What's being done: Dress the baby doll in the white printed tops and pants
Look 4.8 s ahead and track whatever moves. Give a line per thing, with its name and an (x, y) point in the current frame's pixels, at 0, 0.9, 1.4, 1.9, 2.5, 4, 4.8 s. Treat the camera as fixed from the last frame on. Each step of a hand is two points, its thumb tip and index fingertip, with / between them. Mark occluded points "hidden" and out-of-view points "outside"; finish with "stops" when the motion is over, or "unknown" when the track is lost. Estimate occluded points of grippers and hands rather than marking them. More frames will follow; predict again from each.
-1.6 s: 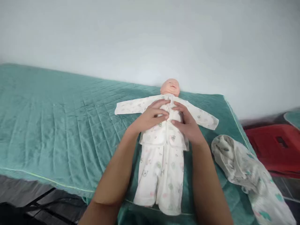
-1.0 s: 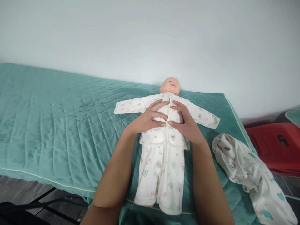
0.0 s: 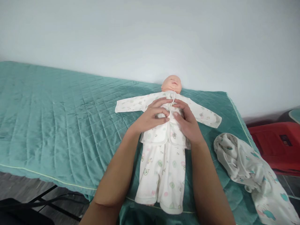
white printed baby top: (168, 117) (165, 118) (155, 117) (140, 112) (142, 120) (143, 126) (189, 129)
left hand: (170, 119)/(169, 121) (171, 125)/(168, 124) (159, 103)/(154, 100) (131, 103)/(130, 102) (140, 104)/(145, 98) (141, 104)/(145, 95) (190, 111)/(189, 104)
right hand: (174, 114)/(173, 108) (186, 108)/(189, 113) (190, 110)/(193, 107) (200, 111)/(197, 106) (149, 102)/(148, 97) (181, 95)/(179, 90) (191, 109)/(189, 102)

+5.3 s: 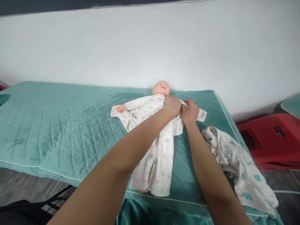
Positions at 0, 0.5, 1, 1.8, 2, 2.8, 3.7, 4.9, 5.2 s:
baby doll: (157, 115) (151, 112) (147, 109) (147, 112) stops
white printed baby top: (178, 125) (177, 123) (175, 119) (175, 122) (179, 120) stops
white printed baby pants: (156, 153) (156, 153) (156, 153) (156, 153) (156, 153) (145, 149) (147, 152) (148, 146) (148, 149)
left hand: (178, 107)/(178, 103) (173, 109)/(176, 108) (166, 100)/(170, 96) (169, 107)/(173, 103) (160, 102)/(160, 99) (141, 106)/(142, 106) (129, 118)/(130, 125) (129, 131)/(130, 128) (129, 135)/(131, 130)
right hand: (185, 106)/(183, 102) (184, 105)/(183, 104) (188, 105)/(187, 105) (191, 100)/(190, 99) (167, 105)/(167, 101) (143, 114)/(147, 104) (153, 118)/(164, 124) (159, 126)/(163, 129) (158, 134)/(164, 138)

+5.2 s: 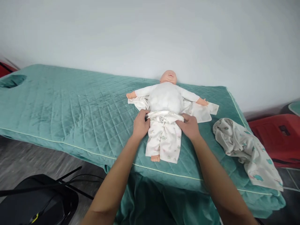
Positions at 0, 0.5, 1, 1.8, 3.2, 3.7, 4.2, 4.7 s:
white printed baby pants: (164, 134) (165, 135) (164, 136) (164, 140) (164, 144) (164, 146) (165, 151) (165, 185)
left hand: (147, 120)/(150, 115) (148, 124)/(150, 122) (148, 129)/(151, 124) (147, 144)/(150, 144) (152, 162)/(153, 141) (159, 160)/(157, 141) (153, 164)/(156, 144) outside/(157, 183)
right hand: (176, 121)/(182, 124) (175, 121)/(177, 122) (175, 124)/(177, 125) (171, 134)/(173, 131) (173, 140)/(173, 138) (165, 161)/(169, 147) (171, 160)/(174, 149) (191, 206)/(192, 179)

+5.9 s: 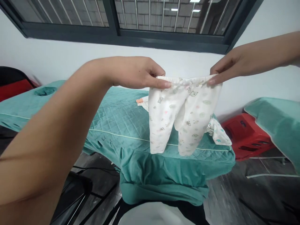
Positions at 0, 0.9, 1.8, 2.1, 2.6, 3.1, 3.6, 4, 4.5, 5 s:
baby doll: (162, 102) (162, 102) (161, 102) (156, 99) (123, 94) (120, 96) stops
white printed baby top: (144, 104) (144, 104) (144, 104) (144, 104) (144, 104) (144, 104) (147, 97) (160, 109) (181, 107) (166, 114)
white printed baby pants: (183, 109) hidden (142, 122) (142, 122) (142, 122) (142, 122) (146, 120) (156, 116) (169, 107) (164, 115)
right hand: (213, 65)/(215, 74) (143, 94)/(140, 82) (163, 91)/(170, 92) (156, 89)/(159, 90) (129, 86)/(131, 85) (144, 93)/(148, 91) (160, 99)/(160, 99) (163, 109)/(158, 110) (178, 116)/(176, 110) (169, 114)/(164, 112)

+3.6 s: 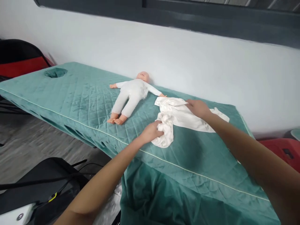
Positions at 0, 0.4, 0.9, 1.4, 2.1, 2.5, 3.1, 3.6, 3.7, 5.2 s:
white printed baby top: (190, 116) (191, 144) (214, 143) (196, 141) (135, 138) (24, 202) (46, 211) (53, 190) stops
white printed baby pants: (164, 131) (188, 137) (217, 132) (210, 147) (131, 142) outside outside (92, 186) stops
left hand: (163, 133)/(164, 125) (189, 129)/(194, 120) (203, 117)/(203, 110) (196, 155)/(194, 140) (127, 134)/(116, 121) (18, 195)/outside (87, 184)/(81, 174) (147, 200)/(148, 197) (155, 221)/outside unknown
right hand: (186, 105)/(184, 104) (198, 127)/(187, 126) (220, 143)/(214, 129) (204, 136)/(193, 128) (197, 148)/(193, 138) (217, 156)/(214, 149) (220, 169)/(216, 160) outside outside unknown

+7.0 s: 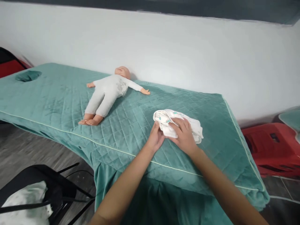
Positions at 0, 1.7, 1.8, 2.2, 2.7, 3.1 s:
white baby top with teal prints: (179, 125) (176, 132) stops
white baby pants with teal prints: (185, 127) hidden hidden (219, 133) (225, 128) (224, 132)

